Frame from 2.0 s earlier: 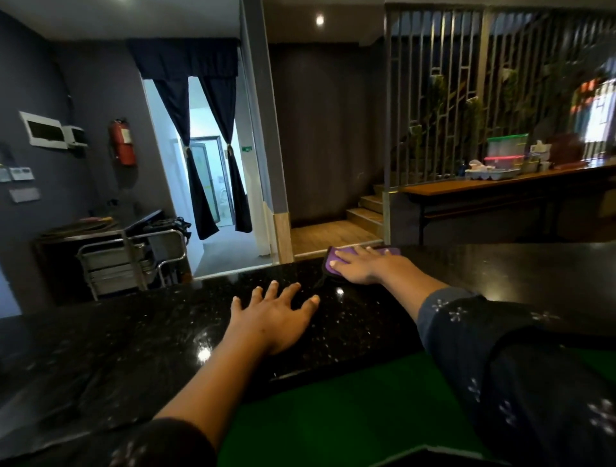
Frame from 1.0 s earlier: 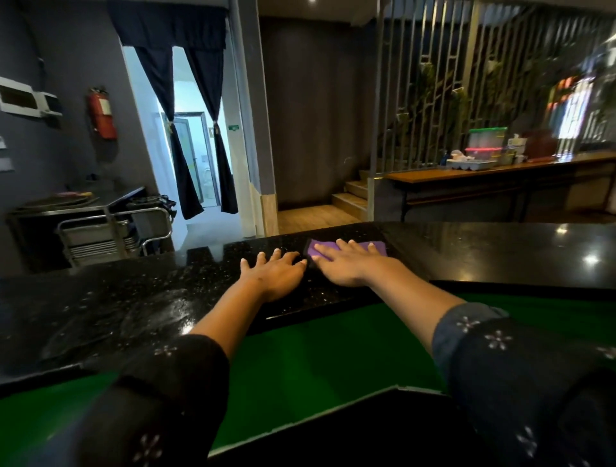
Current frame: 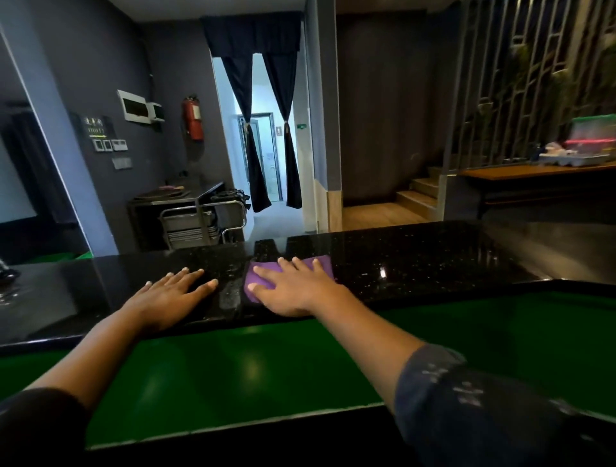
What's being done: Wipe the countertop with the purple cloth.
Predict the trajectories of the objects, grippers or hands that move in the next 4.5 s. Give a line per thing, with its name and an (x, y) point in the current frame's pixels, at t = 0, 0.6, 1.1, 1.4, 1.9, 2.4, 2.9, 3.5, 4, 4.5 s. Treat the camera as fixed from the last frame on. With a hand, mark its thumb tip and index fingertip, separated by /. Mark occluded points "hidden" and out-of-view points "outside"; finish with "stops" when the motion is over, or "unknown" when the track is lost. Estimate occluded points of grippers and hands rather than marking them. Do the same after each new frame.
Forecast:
purple cloth: (289, 275) (275, 267) (270, 250) (302, 240) (312, 244) (305, 261) (257, 274) (151, 293) (224, 247) (171, 272)
left hand: (213, 285)/(203, 268) (207, 281)/(201, 266) (210, 282)/(205, 265) (204, 283)/(203, 265) (209, 278)/(204, 263) (205, 281)/(203, 266) (81, 294)/(85, 275) (69, 299)/(75, 279) (60, 300)/(75, 279) (67, 298)/(74, 280)
right hand: (251, 287)/(256, 266) (238, 276)/(245, 258) (237, 257)/(249, 242) (274, 246)/(283, 234) (279, 249)/(288, 235) (271, 266)/(280, 252) (227, 281)/(238, 263) (113, 304)/(130, 281) (183, 253)/(214, 240) (127, 284)/(148, 264)

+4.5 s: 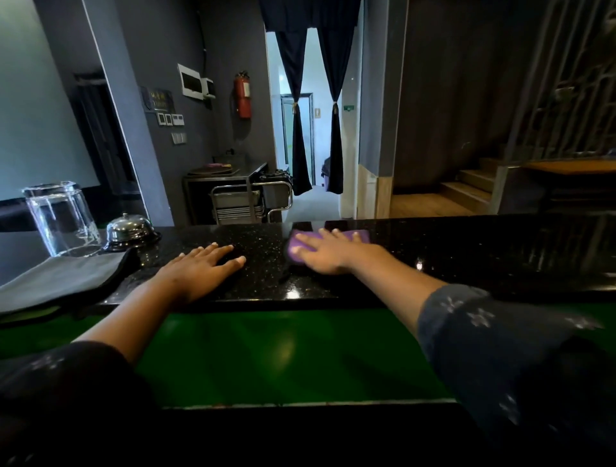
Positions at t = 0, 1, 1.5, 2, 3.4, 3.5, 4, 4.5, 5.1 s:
purple cloth: (327, 243) (272, 250) (198, 260) (266, 225) (251, 224) (248, 227) (164, 274) (176, 250) (213, 255)
left hand: (242, 260)/(232, 244) (136, 253)/(143, 239) (132, 255)/(142, 244) (131, 254)/(144, 245) (123, 250)/(138, 241) (123, 251)/(137, 242) (109, 254)/(126, 245) (116, 256)/(133, 247) (169, 257)/(176, 233)
right hand: (292, 251)/(297, 234) (233, 252)/(250, 236) (163, 265)/(174, 248) (238, 226)/(255, 217) (218, 222)/(237, 217) (215, 226)/(233, 217) (125, 281)/(140, 259) (133, 257)/(155, 239) (170, 259)/(193, 242)

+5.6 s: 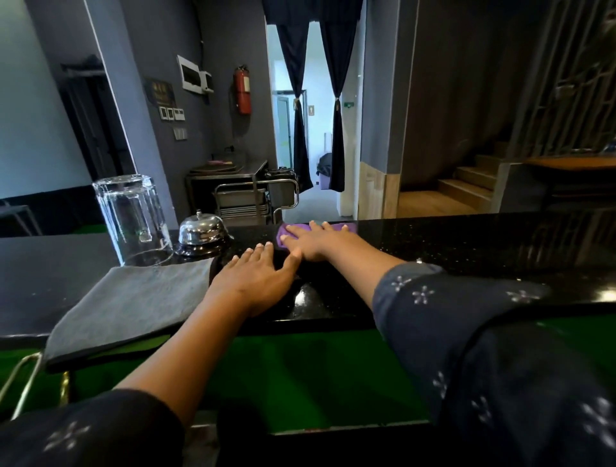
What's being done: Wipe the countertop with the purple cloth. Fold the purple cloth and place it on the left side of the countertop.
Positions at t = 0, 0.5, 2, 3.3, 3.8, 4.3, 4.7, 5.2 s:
purple cloth: (317, 233) (418, 231) (482, 245) (564, 293) (537, 376) outside outside outside
left hand: (299, 254)/(271, 240) (302, 261)/(273, 242) (461, 248)/(433, 234) (593, 280)/(568, 266) (526, 400)/(575, 385) outside outside outside
right hand: (282, 240)/(291, 223) (381, 230)/(388, 218) (470, 250)/(453, 232) outside outside outside outside outside

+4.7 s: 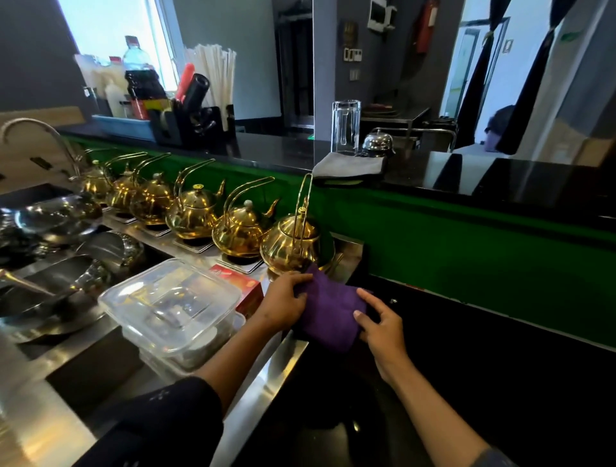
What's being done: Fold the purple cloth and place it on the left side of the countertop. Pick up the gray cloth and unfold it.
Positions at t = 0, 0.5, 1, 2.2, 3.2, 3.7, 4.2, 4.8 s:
purple cloth: (330, 310) (331, 320) (323, 318) (314, 311) (314, 311) (314, 311) hidden hidden
gray cloth with green underside: (348, 167) (348, 167) (348, 167) (348, 167) (363, 171) (436, 193) (471, 232) (479, 243)
left hand: (303, 293)/(310, 273) (309, 295)/(314, 275) (307, 307)/(287, 269) (354, 257)/(347, 262) (349, 179)/(359, 167) (438, 162)/(440, 173) (485, 211)/(496, 206) (495, 187)/(489, 197)
right hand: (351, 313)/(355, 289) (351, 317)/(354, 298) (350, 322)/(348, 307) (364, 272)/(358, 262) (381, 175)/(368, 166) (445, 152)/(450, 130) (525, 191)/(498, 210) (497, 187)/(486, 198)

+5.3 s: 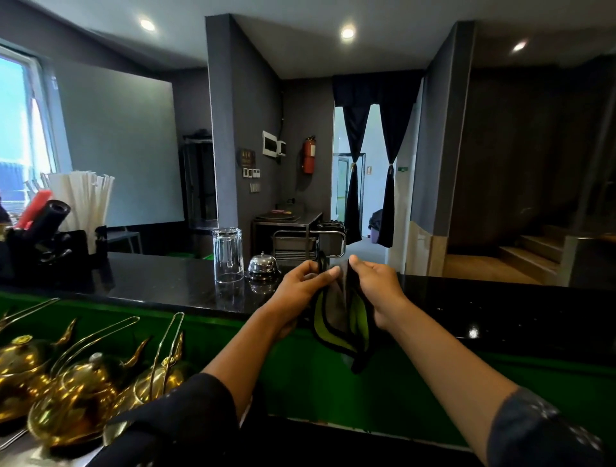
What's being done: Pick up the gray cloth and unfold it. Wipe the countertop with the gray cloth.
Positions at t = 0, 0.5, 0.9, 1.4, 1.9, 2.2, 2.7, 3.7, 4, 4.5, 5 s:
gray cloth with green underside: (344, 316) (332, 300) (318, 302) (365, 284) (334, 290) (363, 287) (367, 294) (323, 309) (317, 288) (341, 292) (353, 296)
left hand: (338, 271)/(332, 277) (275, 274)/(270, 276) (258, 283)/(264, 283) (259, 282)/(264, 280) (259, 282)/(263, 280) (258, 280)/(261, 283) (262, 277)/(263, 279) (263, 281)/(264, 277) (263, 279)/(268, 273) (264, 281)/(267, 276) (268, 286)/(267, 275)
right hand: (350, 257)/(337, 271) (389, 272)/(397, 280) (306, 295)/(291, 284) (331, 272)/(334, 264) (300, 285)/(296, 275) (320, 273)/(321, 265) (329, 279)/(337, 272) (293, 281)/(301, 274) (298, 266)/(304, 263) (320, 272)/(328, 269) (336, 279)/(343, 270)

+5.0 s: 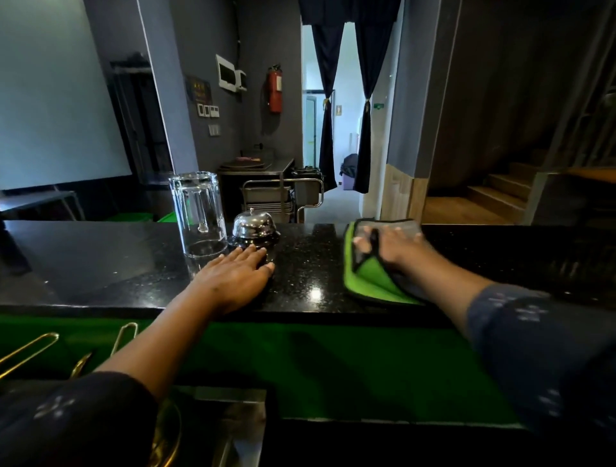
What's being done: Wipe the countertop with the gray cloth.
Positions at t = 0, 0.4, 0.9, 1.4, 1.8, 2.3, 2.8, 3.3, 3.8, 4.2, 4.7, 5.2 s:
gray cloth with green underside: (390, 262) (405, 289) (410, 303) (362, 311) (316, 300) (309, 311) (321, 260) (329, 259) (423, 248) (420, 285) (353, 293) (326, 261)
left hand: (274, 262)/(266, 243) (272, 266)/(268, 246) (270, 267)/(266, 248) (268, 251)/(262, 242) (239, 270)/(234, 252) (234, 273)/(231, 253) (235, 272)/(235, 250) (284, 258)/(272, 245) (291, 255)/(280, 238) stops
right hand: (363, 240)/(368, 227) (357, 252)/(358, 237) (368, 273)/(362, 252) (316, 279)/(309, 256) (263, 268)/(268, 248) (255, 272)/(261, 251) (286, 243)/(301, 231) (299, 245)/(312, 229) (390, 227)/(396, 223) (369, 253)/(363, 237) (309, 261)/(310, 242) (293, 237)/(299, 225)

